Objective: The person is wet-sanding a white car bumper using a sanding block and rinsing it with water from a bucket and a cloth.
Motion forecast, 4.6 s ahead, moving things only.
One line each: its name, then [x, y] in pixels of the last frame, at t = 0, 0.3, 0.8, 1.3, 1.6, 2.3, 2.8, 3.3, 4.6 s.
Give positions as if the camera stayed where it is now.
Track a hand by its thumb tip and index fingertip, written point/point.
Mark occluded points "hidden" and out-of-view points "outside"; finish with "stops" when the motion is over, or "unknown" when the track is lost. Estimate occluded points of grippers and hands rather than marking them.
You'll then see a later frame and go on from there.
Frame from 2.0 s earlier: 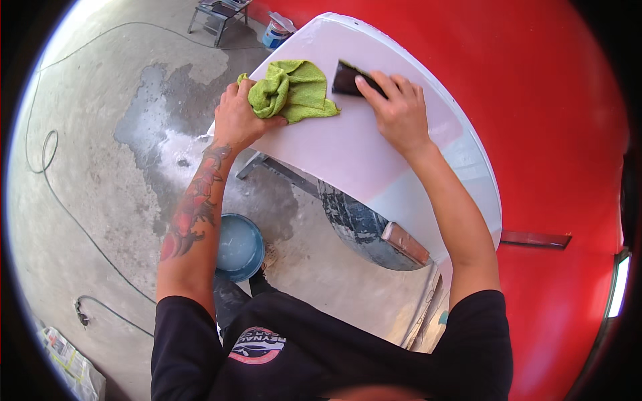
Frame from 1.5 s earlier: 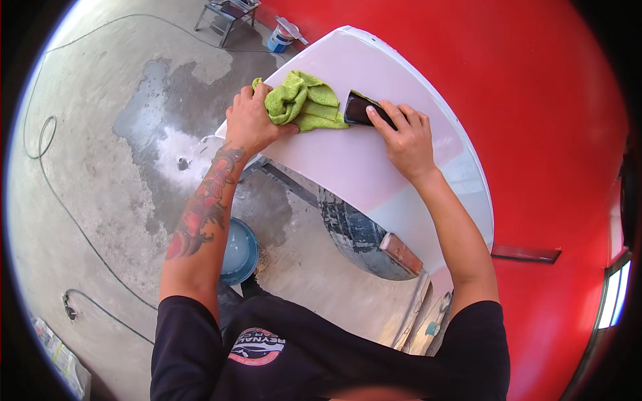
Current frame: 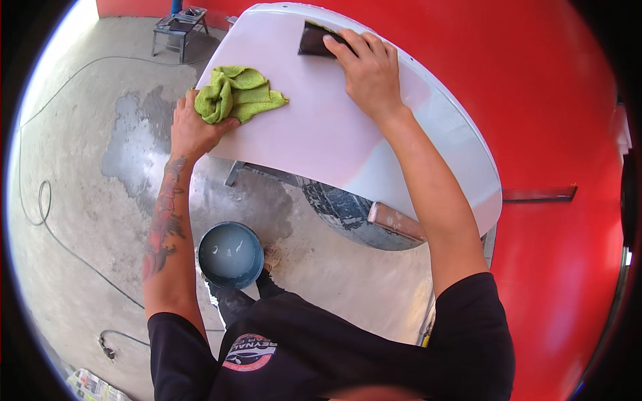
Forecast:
green cloth: [233, 95] [225, 100] [227, 97] [222, 95] [227, 96] [220, 97] [224, 94] [219, 103] [186, 114]
black sanding block: [325, 42] [357, 119] [361, 69] [354, 45] [372, 79] [328, 106] [315, 131] [303, 146] [261, 131]
left hand: [230, 124]/[202, 92] [226, 125]/[199, 96] [226, 122]/[204, 96] [222, 122]/[199, 95] [226, 122]/[202, 95] [223, 122]/[197, 93] [226, 121]/[197, 92] [218, 122]/[196, 100] [191, 127]/[184, 99]
right hand: [353, 68]/[332, 52] [373, 116]/[356, 103] [380, 92]/[366, 74] [384, 75]/[365, 55] [392, 99]/[376, 82] [350, 121]/[335, 107] [336, 129]/[318, 117] [324, 142]/[305, 131] [284, 126]/[260, 117]

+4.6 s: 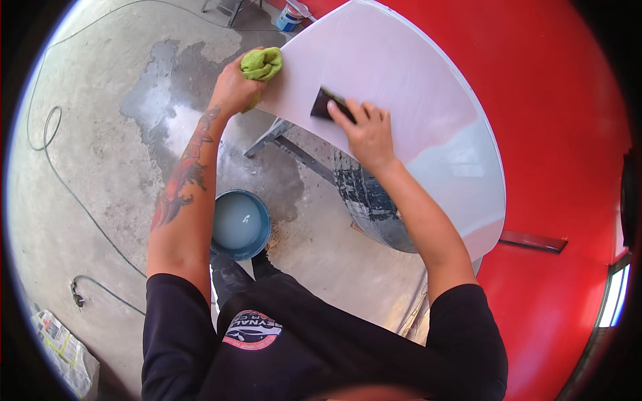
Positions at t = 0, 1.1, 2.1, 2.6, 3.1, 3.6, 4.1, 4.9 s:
green cloth: [261, 66] [269, 71] [302, 12] [220, 77] [275, 69] [279, 70] [276, 71] [263, 66]
black sanding block: [332, 106] [341, 28] [307, 57] [313, 56] [344, 112] [389, 108] [449, 122] [445, 78]
left hand: [263, 80]/[262, 52] [272, 90]/[267, 59] [311, 27]/[302, 5] [227, 87]/[219, 69] [278, 85]/[271, 51] [287, 91]/[270, 52] [288, 91]/[271, 52] [280, 89]/[266, 54]
right hand: [354, 109]/[336, 93] [358, 57]/[340, 38] [297, 76]/[290, 64] [335, 74]/[320, 55] [365, 113]/[347, 98] [400, 113]/[387, 98] [453, 131]/[449, 113] [458, 106]/[452, 88]

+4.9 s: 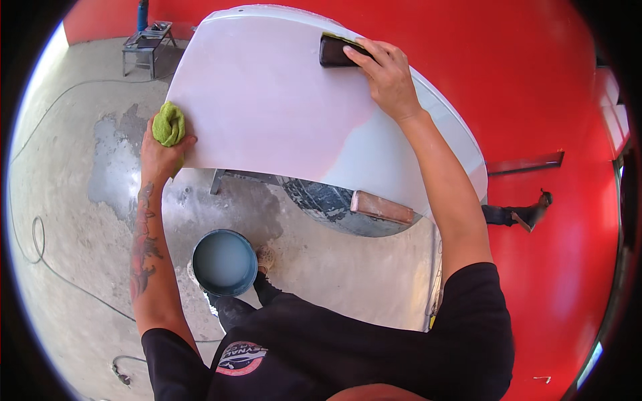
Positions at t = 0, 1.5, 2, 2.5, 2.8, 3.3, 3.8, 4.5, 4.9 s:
green cloth: [170, 125] [160, 131] [158, 121] [418, 97] [181, 50] [160, 124] [167, 121] [166, 123] [175, 119]
black sanding block: [343, 52] [351, 84] [325, 144] [317, 171] [310, 138] [321, 161] [333, 129] [283, 64] [236, 68]
left hand: [192, 140]/[168, 113] [183, 140]/[162, 119] [171, 128]/[161, 111] [401, 98]/[399, 78] [199, 60]/[183, 49] [181, 122]/[163, 110] [187, 121]/[168, 106] [186, 128]/[169, 114] [193, 122]/[174, 107]
right hand: [371, 74]/[354, 60] [372, 99]/[358, 83] [344, 143]/[323, 133] [328, 173]/[312, 165] [332, 142]/[310, 135] [337, 150]/[315, 149] [351, 133]/[338, 122] [311, 77]/[289, 68] [269, 70]/[241, 69]

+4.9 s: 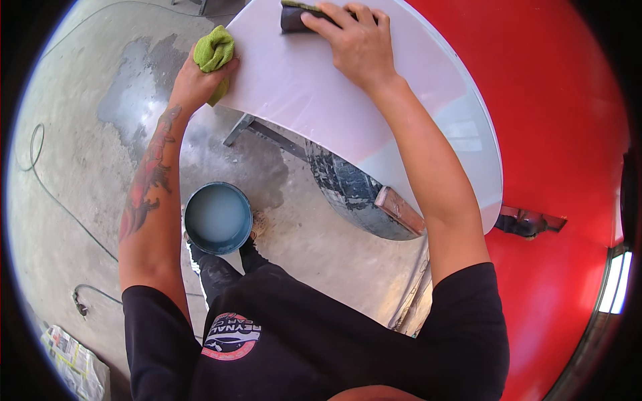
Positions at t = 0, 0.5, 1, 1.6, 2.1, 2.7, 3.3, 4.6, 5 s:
black sanding block: [304, 18] [311, 3] [284, 21] [275, 16] [290, 7] [328, 50] [378, 111] outside [298, 81]
right hand: [339, 33]/[310, 21] [346, 16]/[326, 3] [314, 35]/[290, 23] [310, 38]/[287, 25] [318, 19]/[293, 3] [352, 70]/[333, 53] [393, 124]/[378, 113] [317, 4]/outside [325, 90]/[302, 83]

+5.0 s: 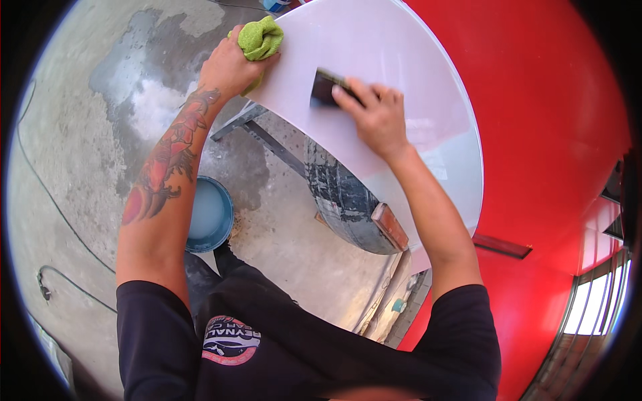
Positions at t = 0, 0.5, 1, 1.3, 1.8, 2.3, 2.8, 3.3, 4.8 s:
green cloth: [260, 40] [261, 41] [257, 40] [248, 39] [245, 39] [242, 39] [250, 38] [257, 38] [237, 40]
black sanding block: [332, 90] [364, 110] [376, 135] [391, 56] [411, 69] [425, 58] [376, 22] [332, 24] [370, 50]
left hand: [271, 52]/[255, 33] [277, 54]/[254, 31] [278, 54]/[261, 32] [269, 51]/[252, 29] [267, 50]/[247, 28] [264, 52]/[246, 30] [270, 53]/[251, 33] [273, 49]/[261, 28] [256, 48]/[243, 26]
right hand: [355, 105]/[337, 94] [383, 125]/[370, 113] [393, 149]/[380, 137] [410, 81]/[401, 62] [421, 94]/[418, 76] [434, 83]/[431, 64] [394, 40]/[385, 19] [356, 40]/[343, 23] [385, 70]/[371, 55]

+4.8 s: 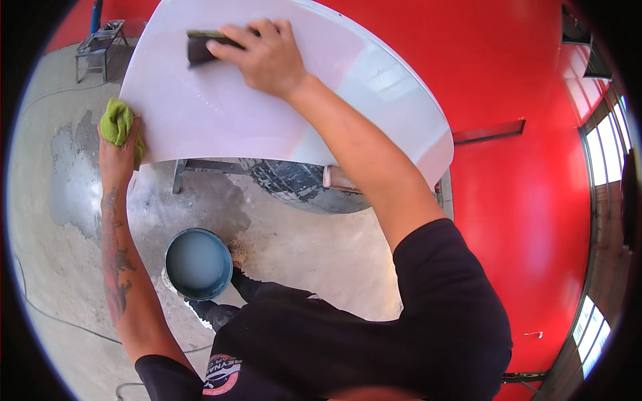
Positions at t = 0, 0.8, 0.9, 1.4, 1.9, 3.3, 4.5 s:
green cloth: [118, 123] [116, 128] [122, 123] [116, 126] [211, 19] [178, 275] [189, 265]
black sanding block: [213, 48] [284, 91] [297, 100] [244, 93] [404, 235] [339, 239] [199, 262]
left hand: [134, 118]/[116, 109] [136, 122]/[117, 114] [140, 118]/[121, 110] [137, 123]/[109, 112] [246, 28]/[205, 4] [170, 263]/[163, 254] [193, 256]/[180, 259]
right hand: [240, 53]/[216, 52] [305, 96]/[282, 94] [316, 104]/[295, 99] [272, 99]/[245, 93] [403, 246]/[407, 234] [340, 253]/[344, 236] [197, 257]/[203, 253]

